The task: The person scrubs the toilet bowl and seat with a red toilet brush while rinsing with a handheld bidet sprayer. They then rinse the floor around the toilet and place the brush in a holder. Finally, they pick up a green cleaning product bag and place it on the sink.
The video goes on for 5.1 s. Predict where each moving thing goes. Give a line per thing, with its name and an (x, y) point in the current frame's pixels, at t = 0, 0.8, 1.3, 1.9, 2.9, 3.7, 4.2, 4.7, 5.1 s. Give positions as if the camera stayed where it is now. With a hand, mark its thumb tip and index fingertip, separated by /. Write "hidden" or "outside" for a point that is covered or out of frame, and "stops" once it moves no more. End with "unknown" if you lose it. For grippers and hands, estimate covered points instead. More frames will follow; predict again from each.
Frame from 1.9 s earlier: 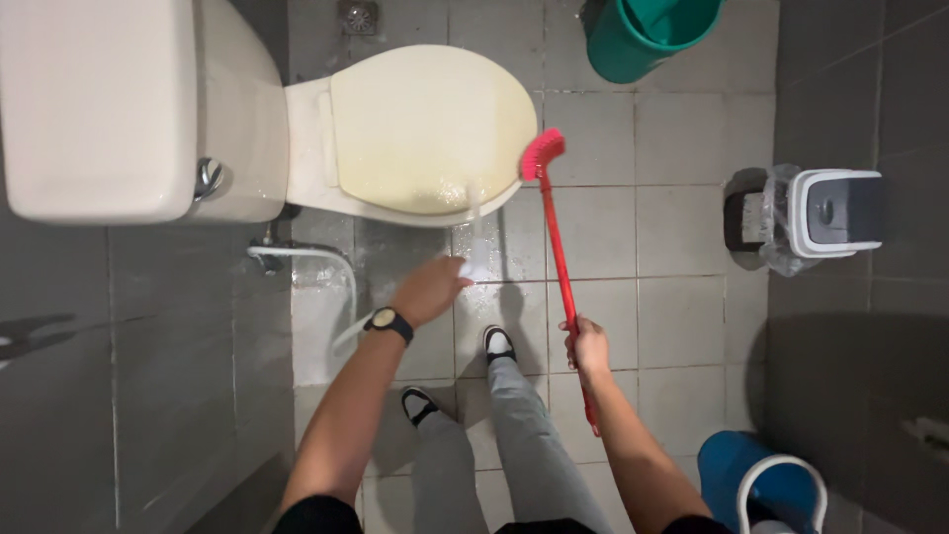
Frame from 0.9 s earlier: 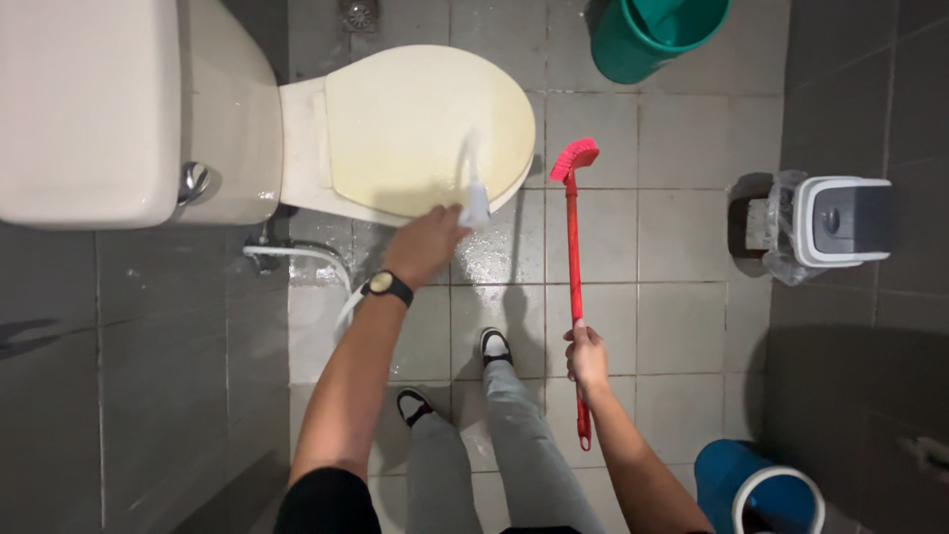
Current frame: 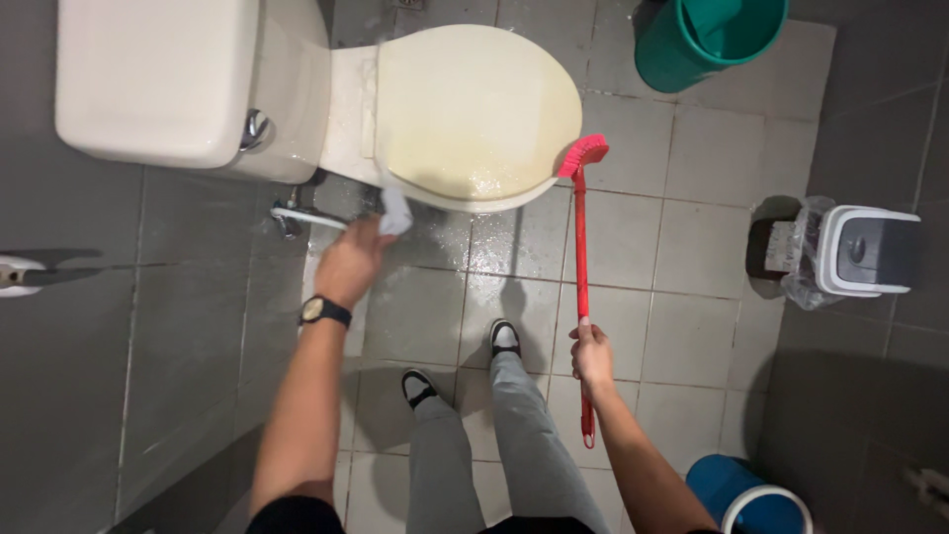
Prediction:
red toilet brush: (583, 279) (561, 260) (428, 172) outside outside outside outside outside (437, 38)
white handheld bidet sprayer: (393, 217) (354, 200) (298, 225) (312, 186) (355, 118) (332, 95) (336, 104) (328, 116) (321, 115)
left hand: (392, 238)/(383, 218) (343, 222)/(338, 199) (284, 245)/(285, 224) (306, 208)/(300, 191) (349, 138)/(341, 126) (323, 122)/(318, 111) (330, 129)/(326, 119) (323, 137)/(319, 127) (320, 138)/(313, 125)
right hand: (585, 317)/(572, 337) (572, 309)/(554, 322) (461, 197)/(469, 193) (383, 13)/(395, 12) outside outside outside (426, 18)/(419, 8) (443, 46)/(443, 22)

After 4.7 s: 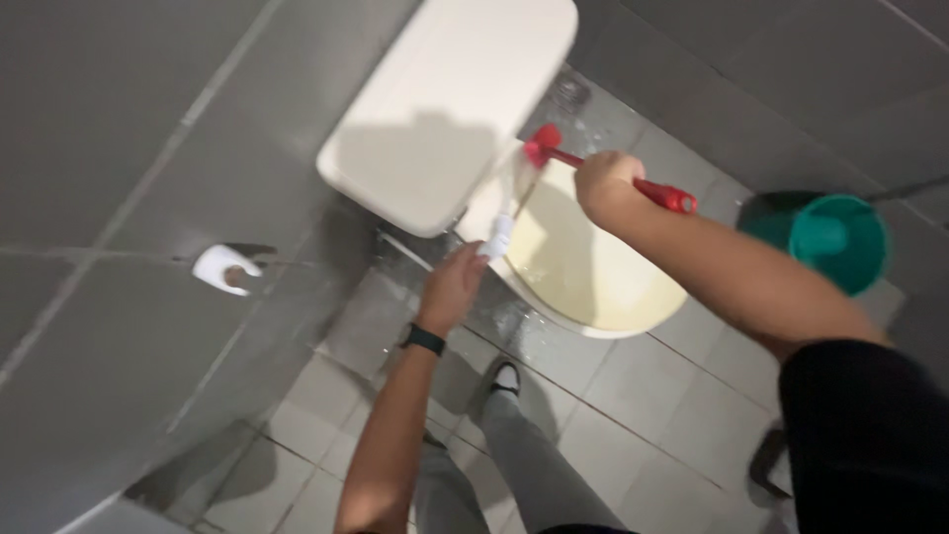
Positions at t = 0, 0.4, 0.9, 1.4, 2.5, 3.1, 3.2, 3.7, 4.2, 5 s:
red toilet brush: (605, 172) (601, 209) (545, 305) (555, 399) outside outside outside (538, 422) (541, 376) (539, 369)
white handheld bidet sprayer: (497, 240) (494, 239) (454, 297) (416, 365) (498, 460) (461, 445) (470, 448) (489, 427) (529, 380) (542, 369)
left hand: (485, 256)/(482, 241) (484, 258)/(481, 240) (440, 315)/(439, 295) (398, 381)/(401, 360) (484, 480)/(487, 451) (454, 466)/(448, 443) (458, 461)/(456, 436) (473, 438)/(477, 420) (520, 391)/(522, 375) (528, 375)/(532, 357)
right hand: (606, 199)/(603, 185) (602, 218)/(612, 201) (555, 319)/(570, 309) (556, 415)/(567, 401) outside outside outside (540, 444)/(536, 447) (541, 391)/(534, 395) (542, 382)/(528, 388)

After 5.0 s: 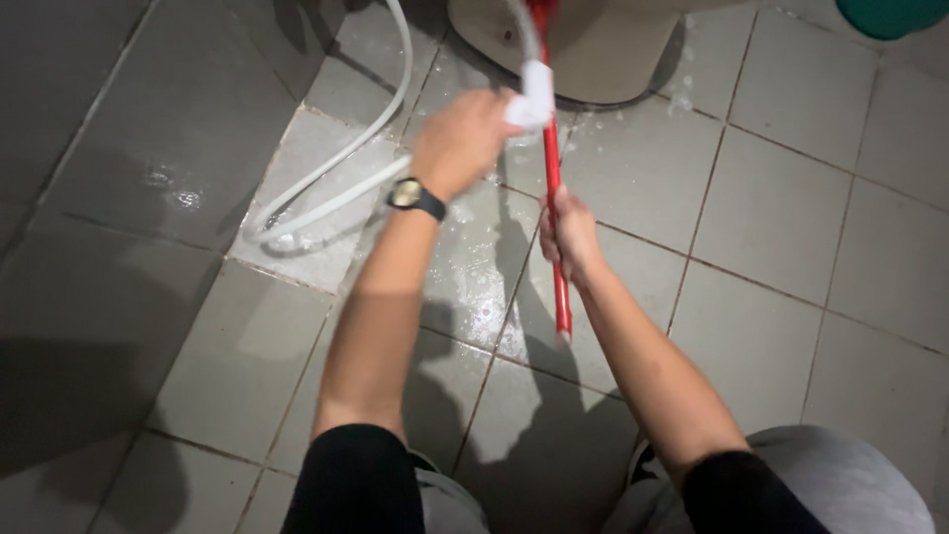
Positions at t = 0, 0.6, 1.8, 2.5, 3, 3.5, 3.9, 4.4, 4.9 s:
red toilet brush: (553, 166) (562, 149) (775, 180) (944, 224) (723, 194) (577, 203) (526, 198) (534, 189) (605, 195)
white handheld bidet sprayer: (532, 102) (596, 114) (638, 119) (602, 99) (592, 101) (584, 94) (586, 92) (581, 80) (570, 82)
left hand: (515, 124)/(509, 87) (567, 143)/(564, 107) (610, 146)/(610, 107) (578, 128)/(574, 94) (576, 121)/(575, 90) (570, 113)/(569, 84) (570, 120)/(568, 95) (563, 107)/(560, 74) (557, 100)/(550, 66)
right hand: (565, 185)/(548, 204) (576, 169)/(563, 194) (805, 216)/(798, 250) outside/(920, 239) (762, 161)/(704, 171) (581, 228)/(558, 243) (520, 241)/(505, 258) (543, 229)/(539, 232) (599, 222)/(599, 233)

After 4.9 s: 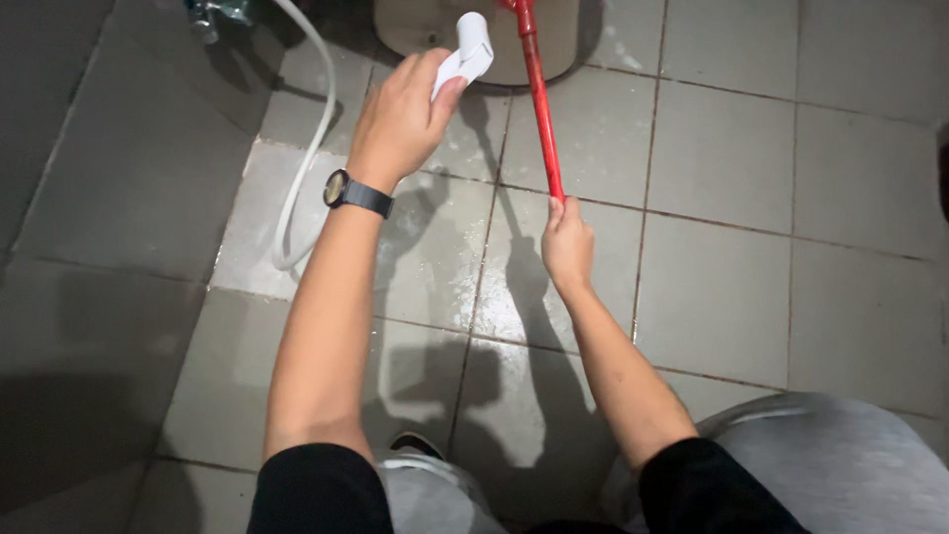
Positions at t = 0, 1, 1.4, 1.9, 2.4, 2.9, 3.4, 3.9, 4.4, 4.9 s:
red toilet brush: (552, 166) (812, 82) (606, 163) (542, 179) (502, 188) (484, 200) (526, 197) (490, 197) (515, 182) (526, 182)
white handheld bidet sprayer: (469, 56) (478, 60) (502, 56) (509, 66) (504, 72) (526, 97) (532, 114) (525, 128) (540, 100) (542, 102)
left hand: (460, 76)/(446, 47) (472, 87)/(462, 64) (488, 81)/(479, 58) (496, 94)/(492, 68) (501, 104)/(481, 94) (499, 123)/(495, 91) (510, 134)/(502, 104) (513, 146)/(508, 118) (523, 126)/(520, 97) (530, 127)/(525, 94)
right hand: (552, 194)/(557, 206) (810, 100)/(820, 129) (601, 190)/(592, 214) (547, 193)/(524, 225) (506, 224)/(486, 252) (490, 231)/(473, 261) (523, 216)/(499, 243) (513, 185)/(493, 216) (520, 185)/(497, 217) (541, 172)/(516, 203)

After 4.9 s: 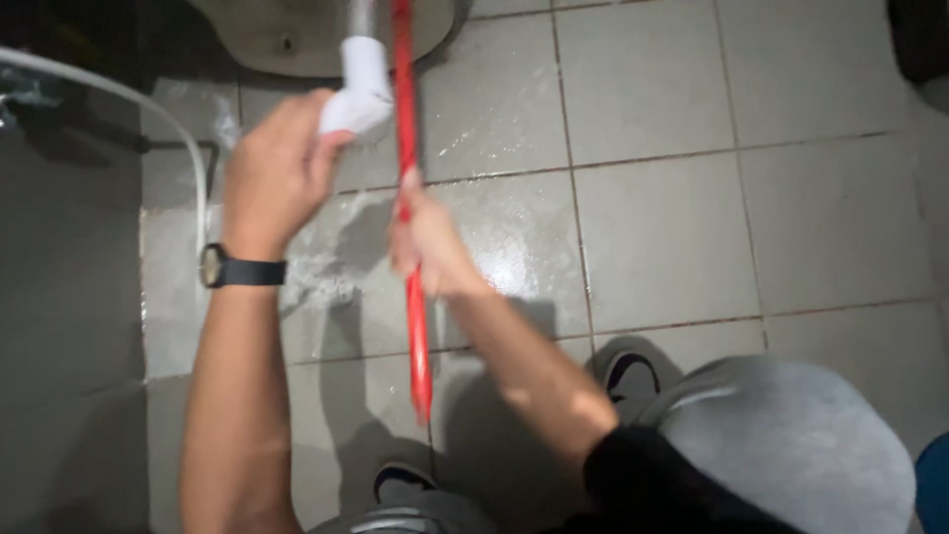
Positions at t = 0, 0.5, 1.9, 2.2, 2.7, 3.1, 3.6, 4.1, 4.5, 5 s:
red toilet brush: (409, 178) (416, 163) (417, 186) (487, 168) (491, 210) (547, 91) (426, 4) (637, 182) (675, 100) (471, 121)
white handheld bidet sprayer: (360, 96) (359, 98) (319, 128) (291, 150) (229, 119) (216, 115) (214, 122) (309, 148) (298, 147) (314, 131)
left hand: (356, 129)/(339, 93) (347, 131)/(333, 97) (314, 164)/(303, 147) (285, 171)/(276, 156) (217, 144)/(216, 131) (207, 147)/(215, 139) (215, 157)/(220, 147) (299, 180)/(296, 153) (297, 176)/(294, 150) (302, 161)/(296, 146)
right hand: (423, 163)/(406, 203) (410, 150)/(404, 191) (420, 218)/(423, 239) (512, 206)/(522, 220) (491, 225)/(506, 222) (507, 98)/(513, 93) (400, 73)/(404, 60) (609, 187)/(622, 178) (652, 99)/(671, 100) (455, 128)/(458, 131)

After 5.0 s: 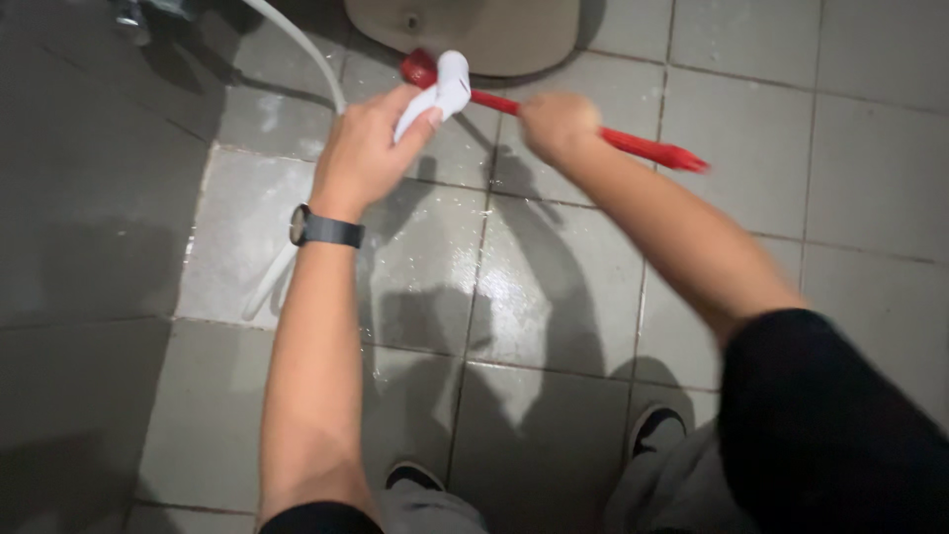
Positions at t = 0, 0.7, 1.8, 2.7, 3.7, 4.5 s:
red toilet brush: (552, 119) (552, 179) (572, 191) (672, 222) outside outside
white handheld bidet sprayer: (445, 90) (544, 111) (605, 117) (671, 65) outside outside
left hand: (429, 116)/(419, 101) (526, 141)/(515, 108) (579, 157)/(573, 118) (656, 101)/(639, 73) outside outside
right hand: (536, 122)/(535, 125) (556, 185)/(543, 205) (568, 191)/(557, 208) (675, 218)/(659, 247) outside outside

